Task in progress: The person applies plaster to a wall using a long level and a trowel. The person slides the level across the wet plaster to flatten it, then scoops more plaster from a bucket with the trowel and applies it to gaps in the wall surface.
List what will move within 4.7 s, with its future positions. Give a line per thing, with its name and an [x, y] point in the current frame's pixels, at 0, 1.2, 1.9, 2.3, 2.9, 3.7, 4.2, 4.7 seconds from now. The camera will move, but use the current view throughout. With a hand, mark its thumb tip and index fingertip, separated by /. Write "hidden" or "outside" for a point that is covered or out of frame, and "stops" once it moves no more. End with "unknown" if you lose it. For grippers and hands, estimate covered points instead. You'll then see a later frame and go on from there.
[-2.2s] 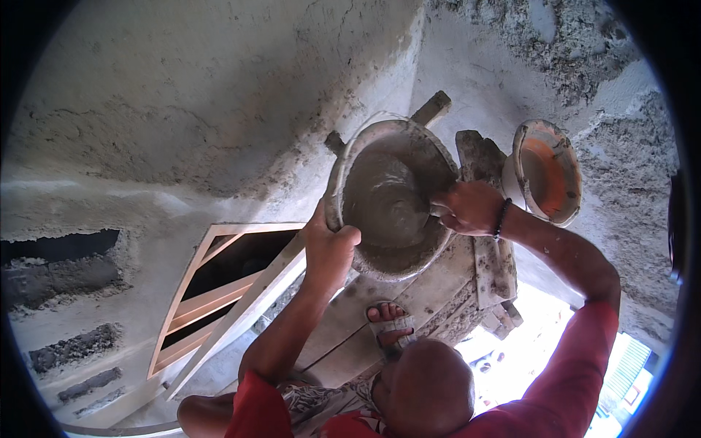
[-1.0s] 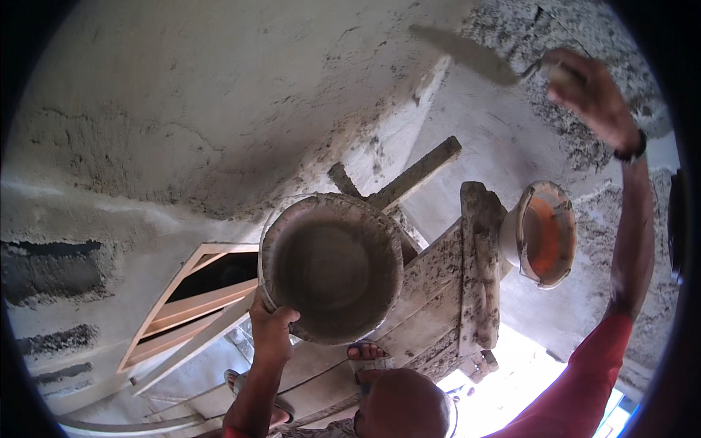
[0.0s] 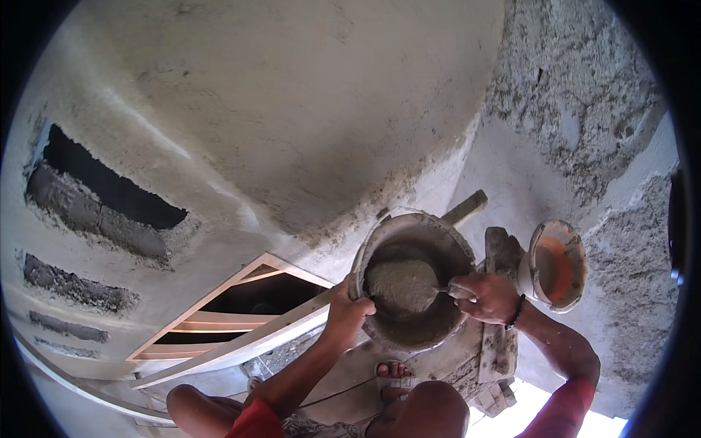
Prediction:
gray plaster bucket: [414, 281] [361, 281] [338, 265] [298, 315] [328, 285] [285, 276] [305, 268] [355, 65]
trowel with wooden handle: [425, 288] [416, 253] [364, 269] [212, 213] [374, 267] [272, 248] hidden [521, 206]
left hand: [374, 308]/[373, 279] [322, 309]/[320, 271] [299, 306]/[295, 263] [260, 347]/[258, 313] [292, 322]/[288, 278] [242, 320]/[245, 274] [223, 320]/[240, 262] [127, 274]/[212, 117]
right hand: [464, 301]/[455, 284] [466, 254]/[464, 241] [431, 279]/[411, 248] [261, 78]/[271, 69] [410, 277]/[413, 263] [475, 205]/[388, 135] unknown

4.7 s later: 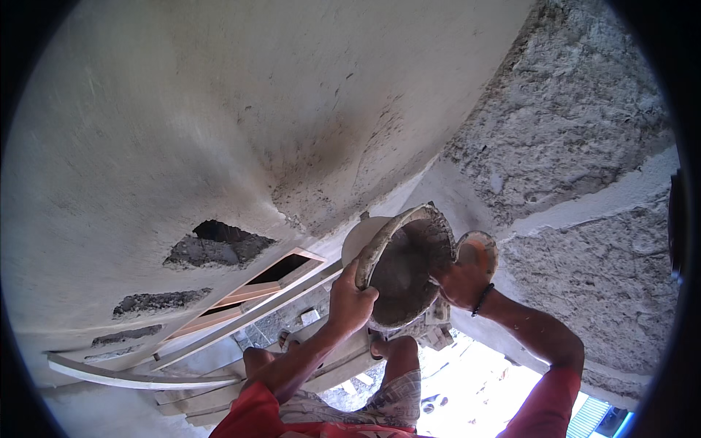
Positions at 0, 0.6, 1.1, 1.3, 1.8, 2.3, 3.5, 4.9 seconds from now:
gray plaster bucket: [400, 266] [394, 248] [324, 260] [350, 244] [540, 194] [545, 182] [540, 126] [409, 289]
trowel with wooden handle: [422, 268] [423, 260] [418, 141] [483, 129] [422, 252] [423, 267] [491, 218] [430, 317]
left hand: [374, 290]/[367, 256] [337, 298]/[330, 263] [318, 317]/[311, 290] [322, 320]/[313, 291] [385, 288]/[378, 258] [392, 281]/[387, 254] [389, 279]/[377, 250] [400, 321]/[394, 310]
right hand: [445, 288]/[440, 276] [491, 267]/[478, 238] [503, 117]/[486, 112] [570, 116]/[551, 97] [455, 264]/[455, 256] [478, 277]/[473, 261] [580, 219]/[571, 207] [428, 375]/[426, 374]

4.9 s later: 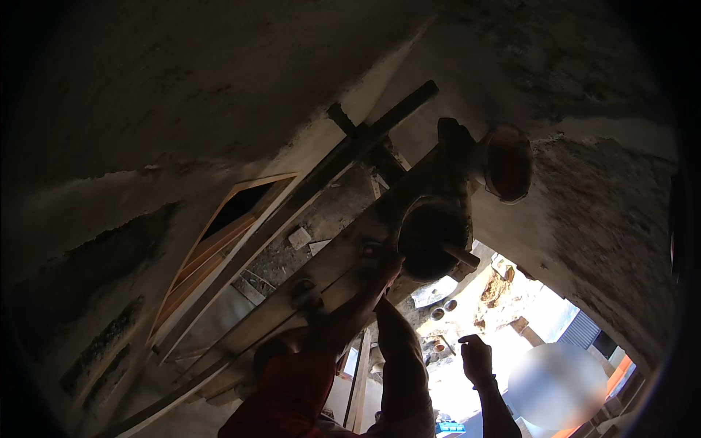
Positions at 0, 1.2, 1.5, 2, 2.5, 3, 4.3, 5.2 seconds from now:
long gray screed level: [170, 399] [170, 399] [165, 416] [192, 423] [203, 335] [237, 267] [261, 172] [222, 195]
left hand: [405, 257]/[393, 239] [136, 425]/outside [133, 426]/outside outside [178, 425]/[150, 405] [182, 339]/[180, 324] [209, 241]/[211, 233] [170, 284]/[170, 271]
right hand: [464, 346]/[461, 345] [261, 205]/[257, 200] [276, 225]/[273, 220] [287, 280]/[288, 275] [262, 264]/[256, 276] [300, 177]/[297, 178] [327, 103]/[326, 104] [300, 102]/[303, 101]

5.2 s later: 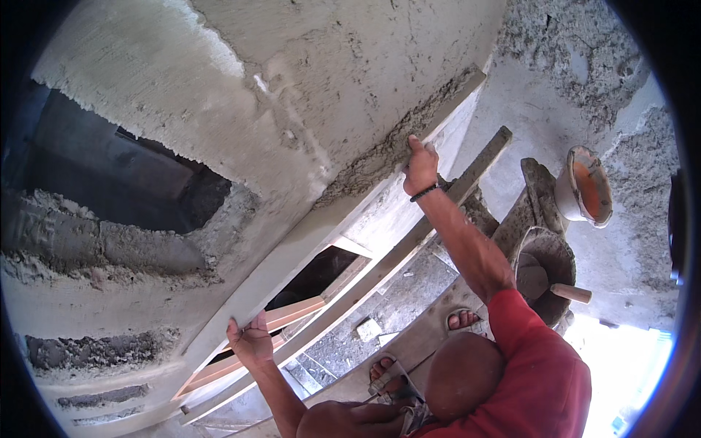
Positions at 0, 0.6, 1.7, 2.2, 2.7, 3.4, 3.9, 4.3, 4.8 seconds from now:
long gray screed level: [323, 224] [267, 238] outside hidden hidden [294, 337] [216, 316] [216, 281] [228, 274]
left hand: [229, 319]/[234, 307] [167, 373]/[170, 355] unknown
right hand: [412, 137]/[412, 140] [362, 121]/[368, 123] [558, 380]/[526, 396] [593, 373]/[552, 380] unknown

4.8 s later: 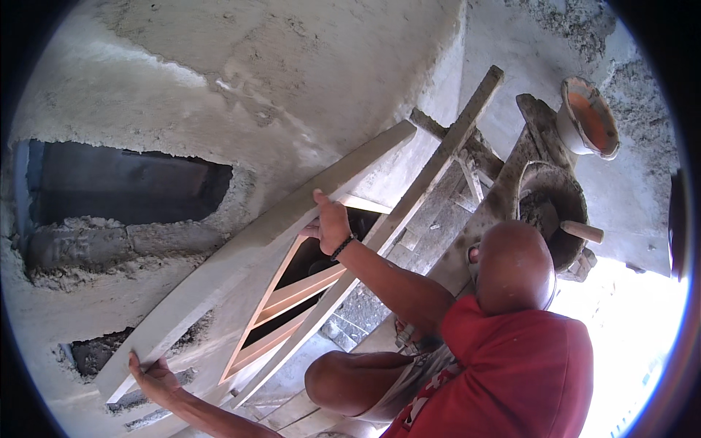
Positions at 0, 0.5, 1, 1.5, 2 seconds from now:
long gray screed level: [246, 250] [256, 238] [264, 243] [293, 190] [314, 208]
left hand: [130, 354]/[133, 349] [143, 361]/[146, 355] [162, 347]/[164, 340] [185, 323]/[190, 316] [212, 322]/[215, 316]
right hand: [314, 193]/[308, 200] [305, 188]/[309, 197] [348, 172]/[333, 176] [372, 105]/[356, 119] [371, 143]/[361, 143]

